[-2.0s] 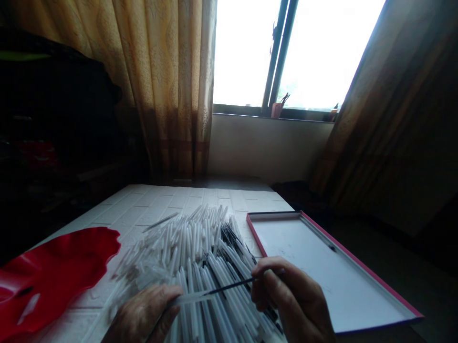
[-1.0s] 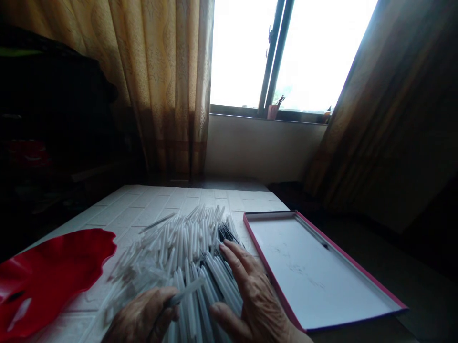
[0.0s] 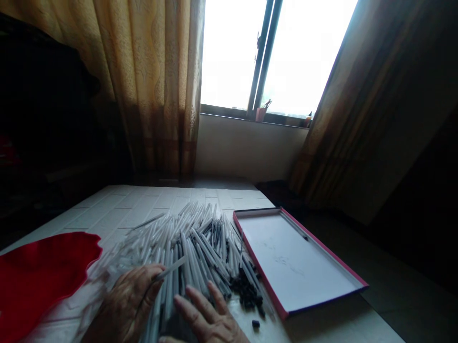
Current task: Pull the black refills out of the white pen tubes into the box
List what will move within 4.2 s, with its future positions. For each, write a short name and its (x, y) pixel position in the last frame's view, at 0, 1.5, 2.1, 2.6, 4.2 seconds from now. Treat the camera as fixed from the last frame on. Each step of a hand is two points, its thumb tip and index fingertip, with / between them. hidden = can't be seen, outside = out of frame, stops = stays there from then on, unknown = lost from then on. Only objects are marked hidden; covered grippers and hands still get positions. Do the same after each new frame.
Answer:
translucent white pen tube: (170, 269) (175, 278) hidden hidden (232, 323)
left hand: (152, 290)/(165, 276) (164, 295)/(167, 284) unknown
right hand: outside/(161, 313) (243, 253)/(227, 249) (256, 278)/(246, 274) (237, 315)/(225, 310) (250, 276)/(241, 269)

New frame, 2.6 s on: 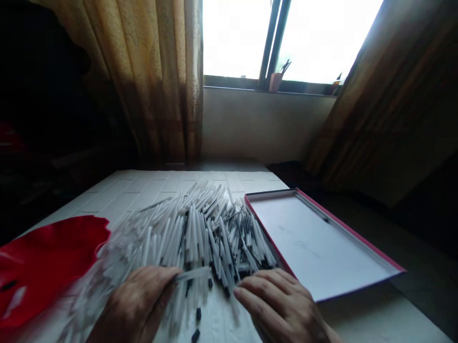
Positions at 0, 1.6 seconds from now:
right hand: (246, 310)/(232, 301) (261, 268)/(250, 258)

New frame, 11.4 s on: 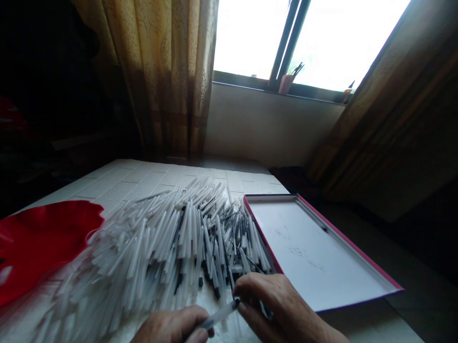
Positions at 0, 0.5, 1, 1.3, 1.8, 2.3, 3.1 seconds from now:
translucent white pen tube: (218, 316) (218, 316) (220, 317) (241, 285) (236, 300) (229, 303) (221, 307)
right hand: (241, 304)/(235, 306) (240, 300)/(237, 308) (240, 302)/(238, 303) (268, 261)/(263, 264) (252, 285)/(249, 285) (249, 290)/(244, 288) (249, 311)/(234, 316)

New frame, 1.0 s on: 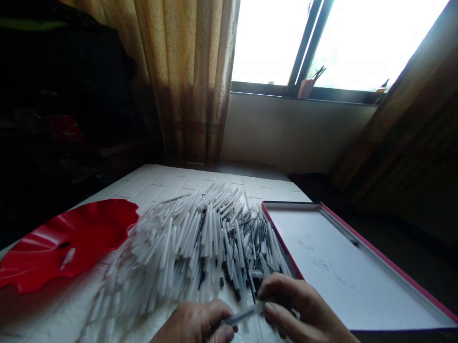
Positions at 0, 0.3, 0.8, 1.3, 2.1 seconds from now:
translucent white pen tube: (242, 315) (263, 286) (258, 300) (251, 302) (242, 306)
left hand: (231, 337)/(224, 342) (225, 339)/(228, 338) (174, 299)/(177, 306) (91, 341)/(110, 342) unknown
right hand: (262, 302)/(260, 304) (290, 265)/(285, 270) (274, 288)/(271, 288) (271, 292)/(266, 290) (271, 314)/(255, 317)

